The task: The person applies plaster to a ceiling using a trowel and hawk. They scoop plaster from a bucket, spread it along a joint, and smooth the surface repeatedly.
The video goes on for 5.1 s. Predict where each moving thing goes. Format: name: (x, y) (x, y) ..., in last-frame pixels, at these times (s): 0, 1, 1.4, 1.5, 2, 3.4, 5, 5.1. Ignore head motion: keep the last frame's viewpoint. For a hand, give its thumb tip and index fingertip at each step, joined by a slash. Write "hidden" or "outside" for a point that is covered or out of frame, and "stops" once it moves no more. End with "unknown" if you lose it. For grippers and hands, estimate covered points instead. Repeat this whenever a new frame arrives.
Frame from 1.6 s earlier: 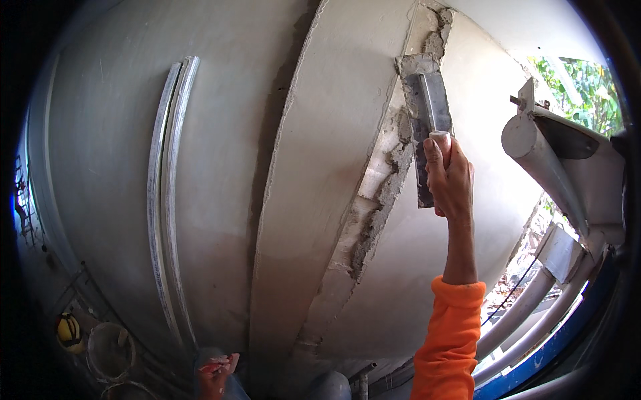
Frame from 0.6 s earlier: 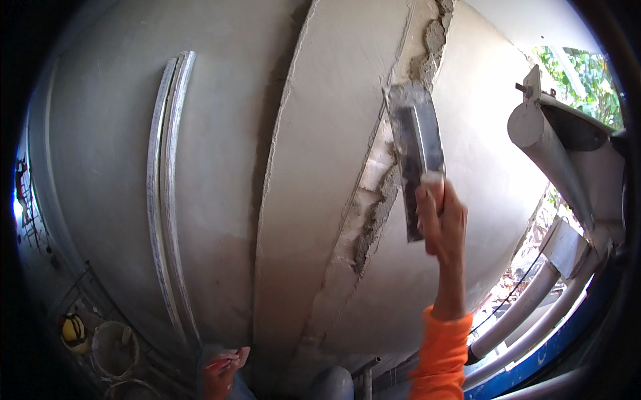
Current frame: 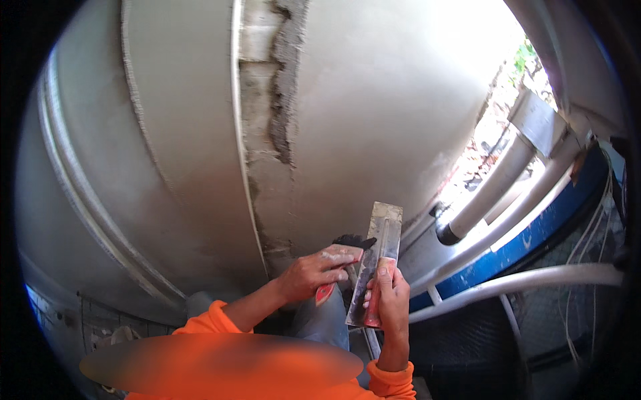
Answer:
steel plastering trowel with red handle: (376, 264) (377, 211) (290, 192) (274, 184) (243, 136) (234, 170) (347, 240) (354, 211)
paintbrush with red handle: (340, 260) (299, 284) (264, 305) (261, 305) (249, 317) (252, 316) (286, 311) (281, 316)
left hand: (341, 282)/(346, 276) (303, 289)/(308, 284) (267, 308)/(274, 304) (262, 310)/(269, 306) (252, 322)/(256, 320) (256, 320)/(261, 316) (290, 316)/(298, 311) (283, 323)/(291, 318)
right hand: (382, 269)/(374, 272) (372, 244)/(380, 234) (276, 231)/(288, 225) (265, 224)/(275, 218) (243, 162)/(247, 169) (227, 199)/(240, 201) (371, 245)/(352, 252) (368, 225)/(355, 229)

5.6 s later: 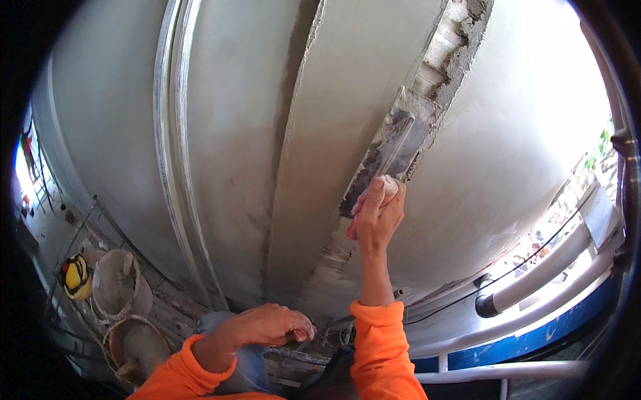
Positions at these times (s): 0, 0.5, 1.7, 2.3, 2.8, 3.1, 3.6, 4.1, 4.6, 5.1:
steel plastering trowel with red handle: (387, 158) (353, 183) (338, 196) (336, 209) (339, 205) (342, 278) (367, 313) (356, 229) (326, 236) (330, 231)
paintbrush with red handle: (299, 333) (281, 331) (282, 325) (284, 323) (286, 320) (271, 249) (383, 250) (256, 289) (236, 314) (238, 316)
left hand: (298, 337)/(307, 335) (282, 335)/(291, 333) (280, 331)/(287, 330) (283, 329)/(287, 330) (282, 324)/(287, 325) (275, 268)/(280, 262) (380, 278)/(394, 271) (256, 299)/(260, 294) (234, 322)/(238, 319) (236, 323)/(241, 320)
right hand: (381, 177)/(378, 183) (338, 205)/(344, 211) (324, 212)/(332, 218) (319, 228)/(330, 232) (322, 227)/(333, 228) (349, 296)/(338, 297) (407, 312)/(376, 309) (344, 253)/(348, 255) (314, 251)/(321, 254) (314, 247)/(323, 249)

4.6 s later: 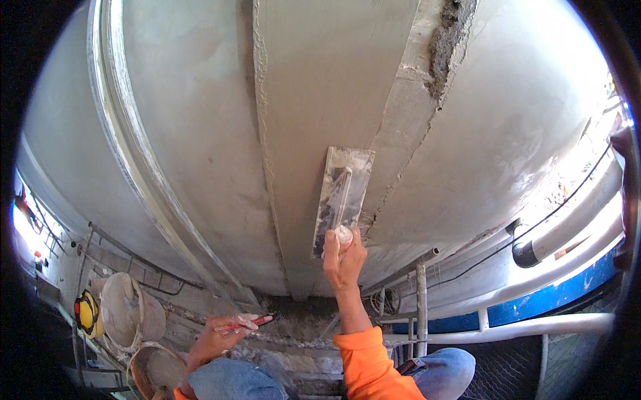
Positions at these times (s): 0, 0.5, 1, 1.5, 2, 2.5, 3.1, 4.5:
steel plastering trowel with red handle: (343, 203) (346, 195) (352, 162) (322, 289) (378, 224) (345, 197) (343, 205) (368, 276)
paintbrush with red handle: (250, 323) (254, 324) (253, 320) (297, 258) (285, 315) (273, 339) (269, 338) (294, 329)
left hand: (249, 333)/(253, 328) (253, 333)/(258, 328) (255, 325)/(258, 320) (293, 280)/(295, 277) (288, 328)/(294, 324) (274, 349)/(278, 344) (270, 349)/(273, 339) (294, 338)/(299, 335)
right hand: (330, 226)/(339, 227) (330, 221)/(341, 221) (332, 195)/(346, 197) (341, 291)/(323, 299) (377, 253)/(369, 254) (328, 228)/(336, 228) (327, 232)/(334, 233) (389, 283)/(375, 283)

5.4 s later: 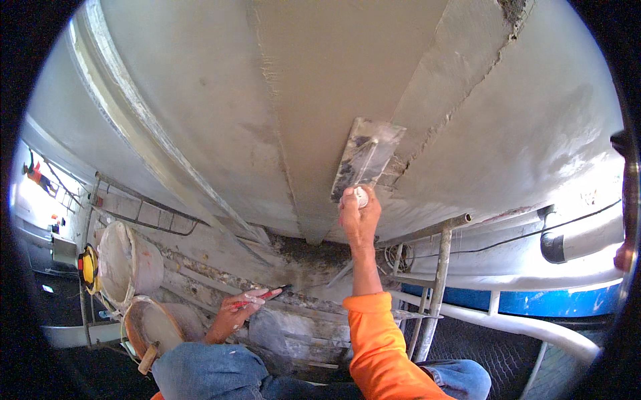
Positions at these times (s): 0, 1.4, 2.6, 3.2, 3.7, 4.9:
steel plastering trowel with red handle: (366, 163) (338, 196) (359, 262) (404, 247) (346, 248) (378, 238)
paintbrush with red handle: (262, 298) (257, 301) (331, 265) (272, 272) (197, 252) (242, 295)
left hand: (258, 306)/(263, 304) (256, 307)/(260, 306) (333, 279)/(342, 275) (278, 280)/(282, 276) (186, 264)/(184, 253) (236, 320)/(256, 310)
right hand: (348, 190)/(348, 196) (329, 210)/(331, 215) (385, 265)/(369, 268) (406, 251)/(397, 258) (348, 251)/(347, 254) (370, 246)/(368, 249)

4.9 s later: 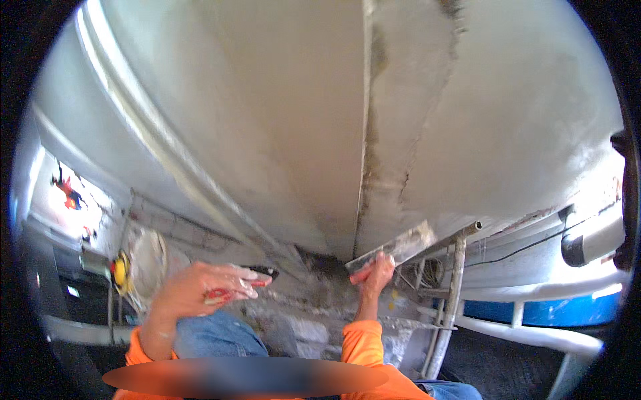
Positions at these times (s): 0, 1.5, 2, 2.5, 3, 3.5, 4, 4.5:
steel plastering trowel with red handle: (391, 250) (405, 220) (404, 214) (402, 213) stops
paintbrush with red handle: (245, 283) (244, 326) stops
left hand: (238, 303)/(255, 296) (245, 338)/(247, 337) (244, 343)/(249, 342) (249, 343)/(253, 342) (248, 344)/(249, 341) stops
right hand: (382, 258)/(381, 261) (400, 248)/(412, 236) (399, 240)/(410, 228) (399, 237)/(409, 225) stops

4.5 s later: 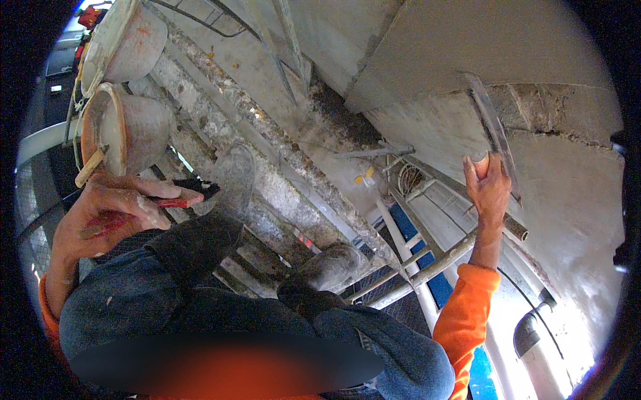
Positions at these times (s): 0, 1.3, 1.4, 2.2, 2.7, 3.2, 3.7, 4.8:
steel plastering trowel with red handle: (493, 138) (473, 131) (470, 129) (469, 128) (463, 128) (451, 123) (440, 121) (374, 231)
paintbrush with red handle: (158, 203) (156, 201) (156, 201) (154, 196) (152, 195) (151, 195) (151, 195) (358, 114)
left hand: (152, 235)/(158, 231) (148, 228)/(157, 224) (149, 228)/(157, 224) (150, 226)/(153, 220) (141, 225)/(150, 223) (129, 223)/(150, 218) (145, 221)/(153, 223) (348, 131)/(360, 134)
right hand: (466, 160)/(486, 156) (450, 149)/(469, 147) (448, 148)/(468, 146) (448, 149)/(466, 147) (441, 147)/(459, 142) (435, 145)/(452, 136) (423, 142)/(439, 132) (411, 221)/(378, 238)

